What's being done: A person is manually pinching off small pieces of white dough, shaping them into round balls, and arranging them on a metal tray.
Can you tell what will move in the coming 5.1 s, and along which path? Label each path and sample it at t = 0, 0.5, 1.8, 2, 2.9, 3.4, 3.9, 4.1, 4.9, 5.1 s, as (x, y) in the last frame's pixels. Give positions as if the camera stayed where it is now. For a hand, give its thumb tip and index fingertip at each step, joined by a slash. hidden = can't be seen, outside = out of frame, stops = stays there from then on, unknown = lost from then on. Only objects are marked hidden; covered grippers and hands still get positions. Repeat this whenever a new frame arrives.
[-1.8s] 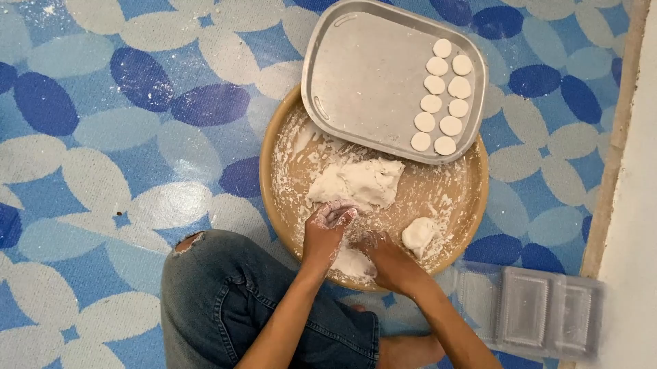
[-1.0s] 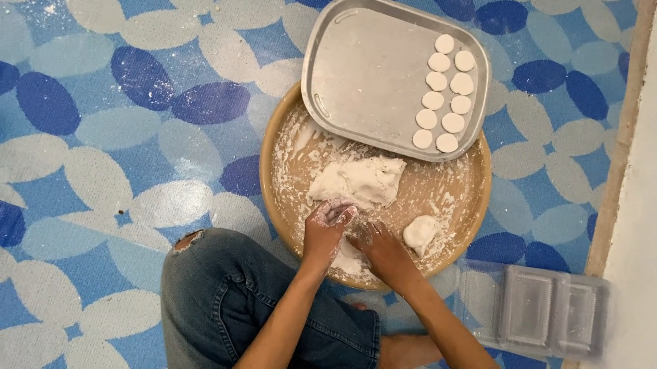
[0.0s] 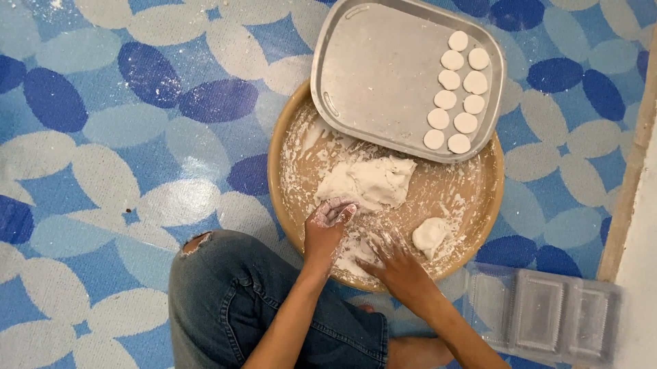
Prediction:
left hand: (350, 216)/(351, 204) (353, 215)/(350, 205) (353, 213)/(349, 203) (352, 212)/(347, 202) (352, 214)/(348, 203) (366, 235)/(365, 217) (373, 240)/(369, 215) (369, 234)/(366, 223) (352, 220)/(374, 218) (347, 230)/(354, 223)
right hand: (388, 272)/(359, 258) (397, 285)/(378, 275) (374, 256)/(360, 234) (376, 253)/(362, 240) (369, 261)/(360, 243) (374, 253)/(376, 230) (391, 239)/(395, 229) (390, 245)/(395, 230) (386, 281)/(381, 232) (359, 304)/(364, 241)

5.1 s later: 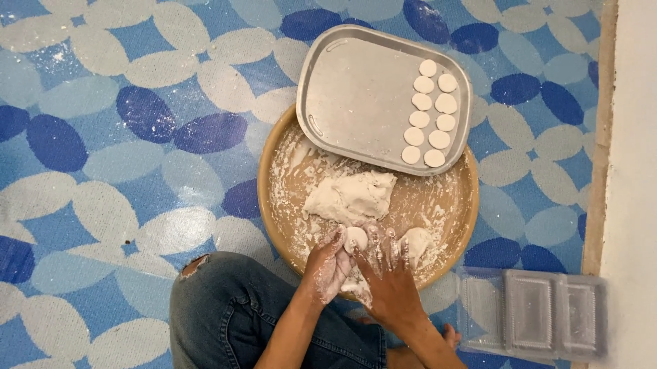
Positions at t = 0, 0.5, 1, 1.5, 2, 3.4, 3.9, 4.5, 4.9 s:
small white dough disc: (355, 240) (352, 243) (351, 248) (352, 245) (326, 232) (343, 232) (345, 242) (349, 256) (370, 237)
left hand: (338, 241)/(344, 234) (336, 236)/(349, 228) (341, 239)/(354, 233) (340, 236)/(353, 231) (312, 214)/(323, 214) (338, 231)/(338, 222) (336, 234)/(339, 226) (351, 248)/(351, 230) (367, 241)/(373, 217)
right hand: (357, 314)/(354, 250) (372, 277)/(373, 251) (373, 267)/(371, 258) (369, 265)/(369, 259) (358, 266)/(360, 272) (361, 279)/(348, 278) (351, 274)/(350, 258) (355, 269)/(355, 246) (378, 252)/(380, 224)

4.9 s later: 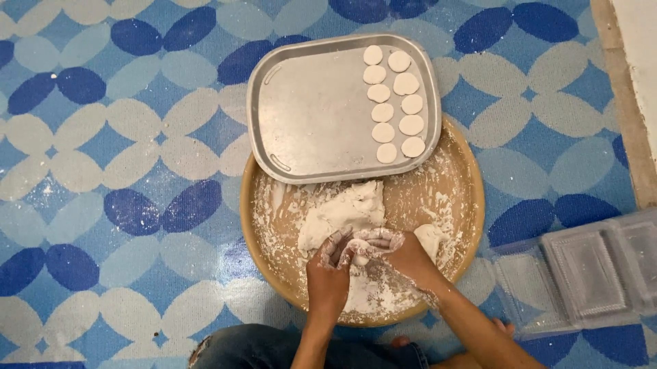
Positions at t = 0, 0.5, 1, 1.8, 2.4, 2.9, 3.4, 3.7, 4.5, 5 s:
small white dough disc: (358, 250) (359, 159) (362, 157) stops
fist-sized white dough lump: (429, 240) (429, 240) (429, 240) (430, 236) (432, 228) (425, 246) (423, 243) (428, 240) (440, 222) (431, 224)
small white dough piece: hidden hidden hidden hidden hidden hidden hidden hidden (420, 245) (407, 251)
left hand: (351, 260)/(350, 232) (353, 156)/(349, 151) (363, 162)/(361, 147) (361, 192)/(360, 177) (375, 261)/(372, 240) (419, 272)/(410, 242) (423, 262)/(407, 231) (426, 259)/(417, 232) (427, 255)/(417, 234) (427, 265)/(414, 231)
right hand: (370, 263)/(365, 232) (376, 159)/(371, 150) (394, 152)/(383, 143) (458, 243)/(438, 217) (461, 233)/(444, 209) (436, 249)/(418, 230) (434, 251)/(429, 230) (434, 249)/(431, 233) (448, 229)/(446, 214) (428, 242)/(425, 221)

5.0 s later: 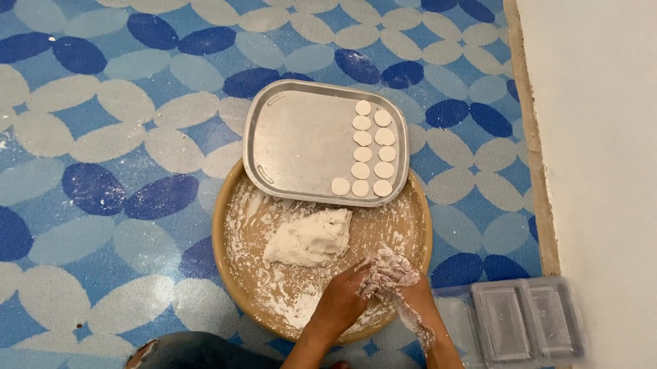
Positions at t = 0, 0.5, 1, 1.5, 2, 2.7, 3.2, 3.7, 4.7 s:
fist-sized white dough lump: (386, 264) (385, 275) (384, 285) stops
small white dough piece: (365, 284) (330, 286) (293, 289) (284, 285) (280, 274) hidden hidden hidden (223, 268)
left hand: (381, 299)/(374, 266) (332, 319)/(345, 284) (297, 289)/(300, 279) (289, 283)/(297, 281) (285, 274)/(294, 272) (258, 266)/(247, 274) (216, 252)/(229, 244) (219, 252)/(226, 246) (227, 254)/(227, 252)
right hand: (385, 278)/(384, 260) (378, 285)/(354, 277) (336, 333)/(339, 308) (360, 348)/(355, 308) (327, 363)/(317, 324) (334, 333)/(308, 314) (304, 312)/(289, 299) (295, 302)/(294, 302) (284, 297)/(278, 291)

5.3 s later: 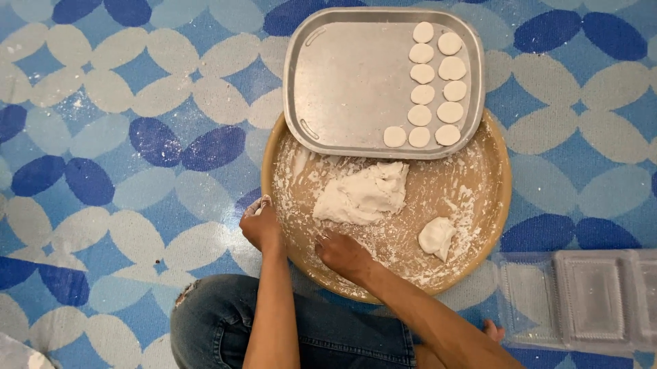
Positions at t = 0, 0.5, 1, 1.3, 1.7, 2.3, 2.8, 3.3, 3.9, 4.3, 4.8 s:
small white dough piece: (259, 208) (257, 208) (258, 208) (257, 210) (258, 223) (289, 214) (304, 217) (311, 219) (316, 228) (316, 230) (323, 226)
left hand: (268, 197)/(265, 199) (266, 199)/(266, 200) (267, 199)/(266, 200) (265, 200)/(265, 201) (265, 204)/(265, 206) (298, 202)/(297, 202) (308, 208)/(309, 208) (318, 215)/(318, 211) (322, 223)/(325, 218) (324, 225)/(327, 222) (328, 221)/(332, 222)
right hand: (325, 248)/(321, 247) (322, 250)/(315, 247) (351, 260)/(341, 255) (369, 274)/(355, 270) (380, 270)/(365, 257) (384, 266)/(368, 255) (388, 265)/(375, 254) (383, 275)/(363, 258) (386, 276)/(367, 260) (388, 271)/(372, 262) (384, 275)/(375, 272)

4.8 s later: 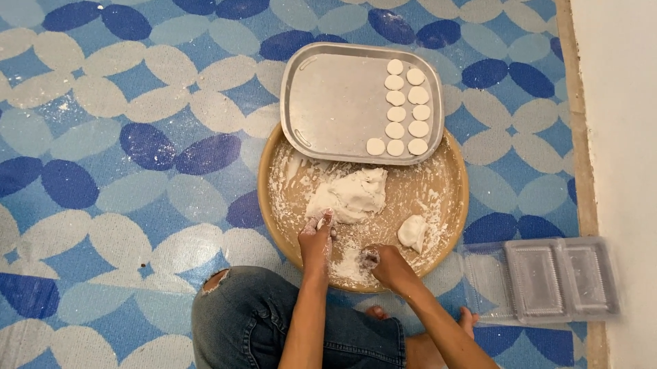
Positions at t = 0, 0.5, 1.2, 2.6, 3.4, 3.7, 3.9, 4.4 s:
small white dough piece: (322, 221) (325, 221) (327, 220) (341, 222) stops
left hand: (329, 216)/(330, 219) (333, 215)/(333, 217) (336, 216)/(335, 216) (356, 230)/(346, 220) stops
right hand: (373, 268)/(365, 266) (376, 267)/(374, 271) (377, 268)/(375, 269) (374, 261)/(366, 254) stops

